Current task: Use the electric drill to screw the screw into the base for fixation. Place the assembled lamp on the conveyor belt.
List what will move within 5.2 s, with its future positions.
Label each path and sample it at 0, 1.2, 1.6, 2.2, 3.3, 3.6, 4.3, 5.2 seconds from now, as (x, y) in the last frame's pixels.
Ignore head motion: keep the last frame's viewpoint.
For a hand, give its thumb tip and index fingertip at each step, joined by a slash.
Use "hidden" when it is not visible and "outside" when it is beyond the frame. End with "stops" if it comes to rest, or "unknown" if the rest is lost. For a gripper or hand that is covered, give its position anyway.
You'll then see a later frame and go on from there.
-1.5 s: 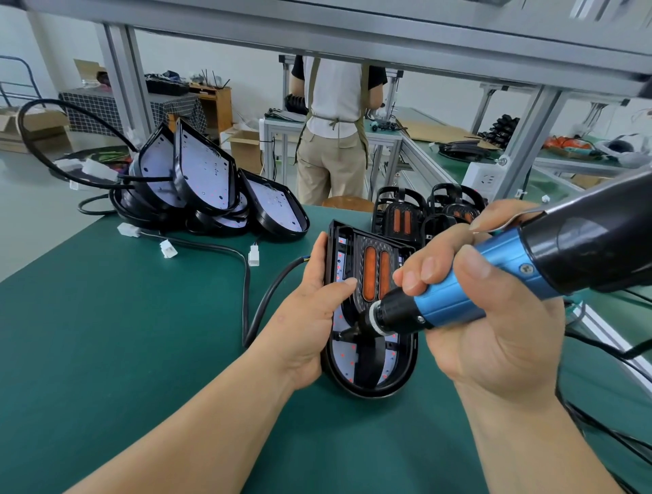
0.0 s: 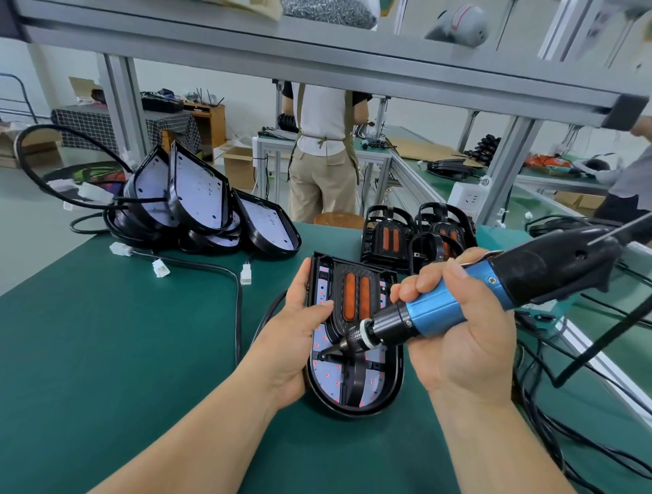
blue and black electric screwdriver: (464, 298) hidden hidden (446, 354) (475, 348) stops
assembled black lamp with orange strips: (354, 331) hidden (285, 297) (301, 299) (310, 297) (298, 291) (327, 308) (314, 293)

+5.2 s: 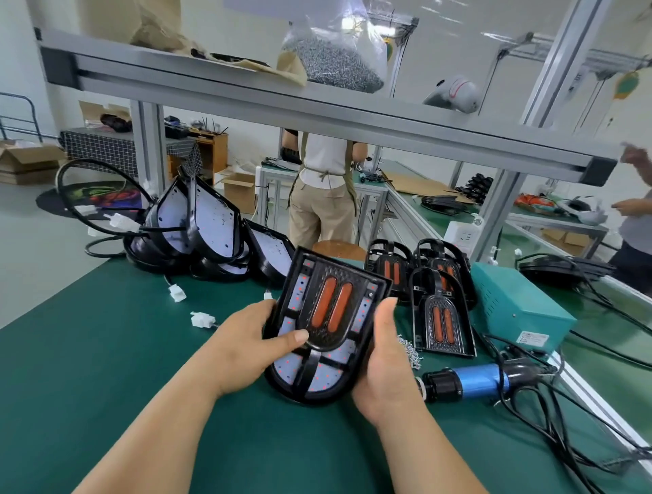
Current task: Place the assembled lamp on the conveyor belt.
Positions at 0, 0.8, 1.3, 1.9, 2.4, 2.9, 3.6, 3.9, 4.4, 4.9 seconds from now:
assembled black lamp with orange strips: (326, 324) (345, 318) (339, 316) (280, 290) (318, 288) (311, 313) (309, 311) (308, 311) (303, 300) (301, 297)
left hand: (310, 335)/(303, 317) (257, 296)/(263, 312) (326, 317)/(322, 305) (270, 307)/(273, 293) (288, 304)/(301, 297) (277, 313)/(286, 315) (275, 311)/(283, 313) (275, 310)/(287, 315) (270, 302)/(274, 312) (260, 302)/(253, 296)
right hand: (376, 290)/(329, 293) (353, 304)/(356, 292) (345, 303)/(347, 298) (324, 310)/(292, 326) (353, 309)/(337, 296) (340, 318)/(327, 321) (333, 322)/(322, 312) (332, 323)/(320, 315) (320, 330)/(317, 308) (315, 330)/(319, 307)

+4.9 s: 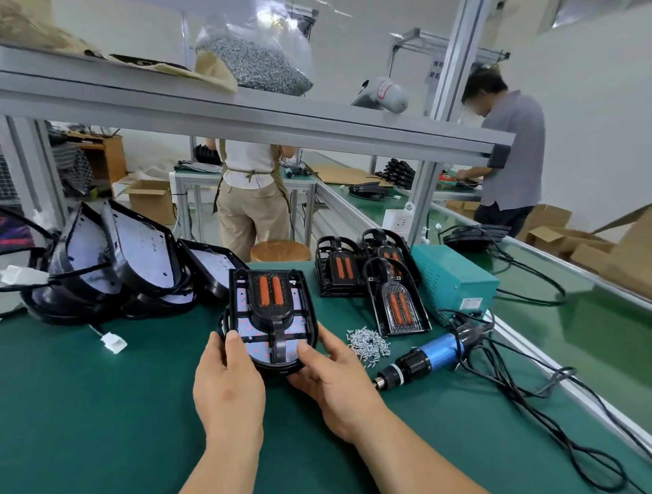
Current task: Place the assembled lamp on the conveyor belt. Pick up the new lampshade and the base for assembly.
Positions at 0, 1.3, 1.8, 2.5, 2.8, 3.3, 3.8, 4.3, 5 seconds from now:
assembled black lamp with orange strips: (271, 317) outside outside outside outside outside hidden hidden hidden
left hand: (224, 331)/(212, 325) outside outside outside outside (545, 341)/(561, 343) (357, 321)/(371, 319) (273, 350)/(286, 350) (237, 280)/(200, 266)
right hand: (291, 346)/(289, 321) outside outside outside outside (544, 366)/(586, 334) (356, 335)/(368, 298) (266, 365)/(266, 337) (272, 383)/(267, 343)

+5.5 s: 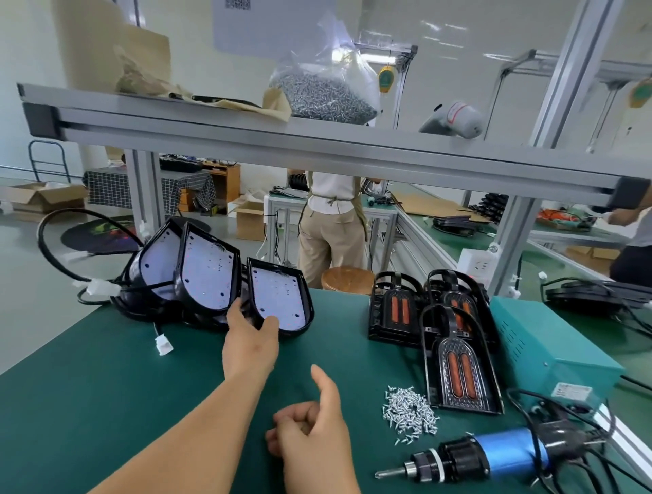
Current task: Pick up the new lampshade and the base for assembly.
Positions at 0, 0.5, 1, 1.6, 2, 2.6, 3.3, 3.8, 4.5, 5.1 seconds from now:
black lamp base with white LED board: (278, 297) (287, 341) (301, 359) (282, 353) (317, 345) hidden hidden hidden hidden hidden
black lamp base with white LED board: (209, 271) (209, 271) (209, 271) (198, 282) (244, 324) (275, 363) (282, 381) (282, 393) (274, 398) (277, 400)
black lampshade with orange strips: (461, 365) (461, 365) (461, 365) (461, 365) (461, 365) (461, 365) (461, 365) (461, 365) (448, 306) (342, 312)
left hand: (267, 317)/(236, 297) (265, 375)/(267, 338) (225, 338)/(211, 347) (193, 309)/(186, 300) (269, 368)/(263, 331) (209, 322)/(236, 332) (262, 343)/(291, 343) (291, 390)/(292, 360) (258, 345)/(302, 349) (244, 339)/(294, 343)
right hand: (282, 424)/(304, 365) (286, 396)/(333, 365) (311, 395)/(303, 385) (240, 431)/(290, 361) (281, 408)/(299, 361) (329, 382)/(320, 356) (340, 383)/(327, 357) (394, 353)/(404, 334) (418, 332)/(424, 335) (355, 317)/(378, 351)

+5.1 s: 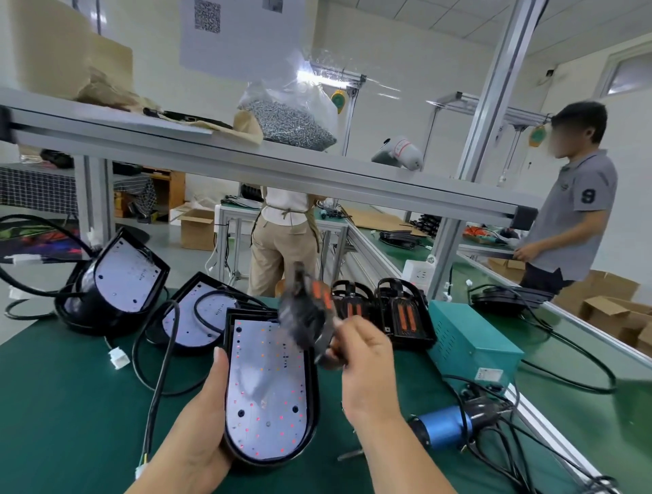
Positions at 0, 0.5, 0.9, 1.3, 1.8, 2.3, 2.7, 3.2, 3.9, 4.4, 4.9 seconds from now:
black lamp base with white LED board: (269, 385) (265, 389) (263, 387) (259, 386) (261, 384) (268, 393) (268, 394) (270, 392) (266, 389) (245, 381) (245, 385)
black lampshade with orange strips: (309, 316) (269, 369) (268, 369) (263, 371) (262, 370) (268, 379) (270, 381) (268, 381) (265, 377) (241, 369) (241, 373)
left hand: (218, 343)/(264, 346) (218, 346)/(274, 354) (232, 357)/(273, 353) (231, 360)/(272, 361) (237, 372)/(260, 359) (241, 357)/(263, 355) (245, 359)/(264, 355) (253, 368)/(261, 356) (261, 375)/(261, 358) (223, 350)/(253, 355) (240, 361)/(246, 360)
right hand: (322, 319)/(342, 346) (298, 388)/(310, 397) (300, 389)/(312, 396) (292, 394)/(303, 401) (291, 354)/(306, 332) (307, 354)/(282, 366) (305, 355)/(283, 369) (287, 335)/(284, 341) (275, 345)/(286, 340) (241, 413)/(255, 383) (241, 414)/(256, 382)

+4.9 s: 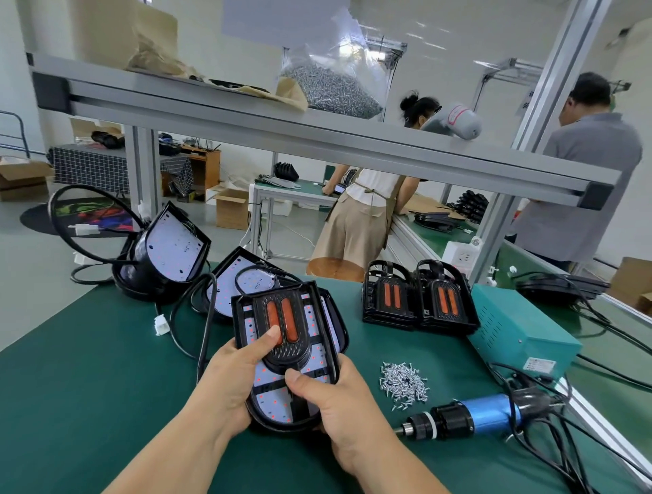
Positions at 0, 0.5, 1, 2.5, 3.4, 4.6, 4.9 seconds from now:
black lamp base with white LED board: (286, 356) (291, 377) (296, 387) (301, 402) (309, 374) (298, 366) (306, 381)
black lampshade with orange strips: (285, 344) (293, 361) (297, 371) (304, 386) (309, 358) (298, 351) (309, 366)
left hand: (281, 333)/(287, 332) (291, 345)/(296, 344) (293, 344)/(305, 353) (289, 332)/(313, 355) (308, 359)/(309, 347) (297, 358)/(299, 347) (306, 365)/(314, 360)
right hand: (284, 384)/(296, 354) (301, 352)/(301, 352) (305, 357)/(305, 352) (318, 352)/(304, 365) (307, 376)/(320, 349) (290, 368)/(303, 357) (325, 345)/(319, 358)

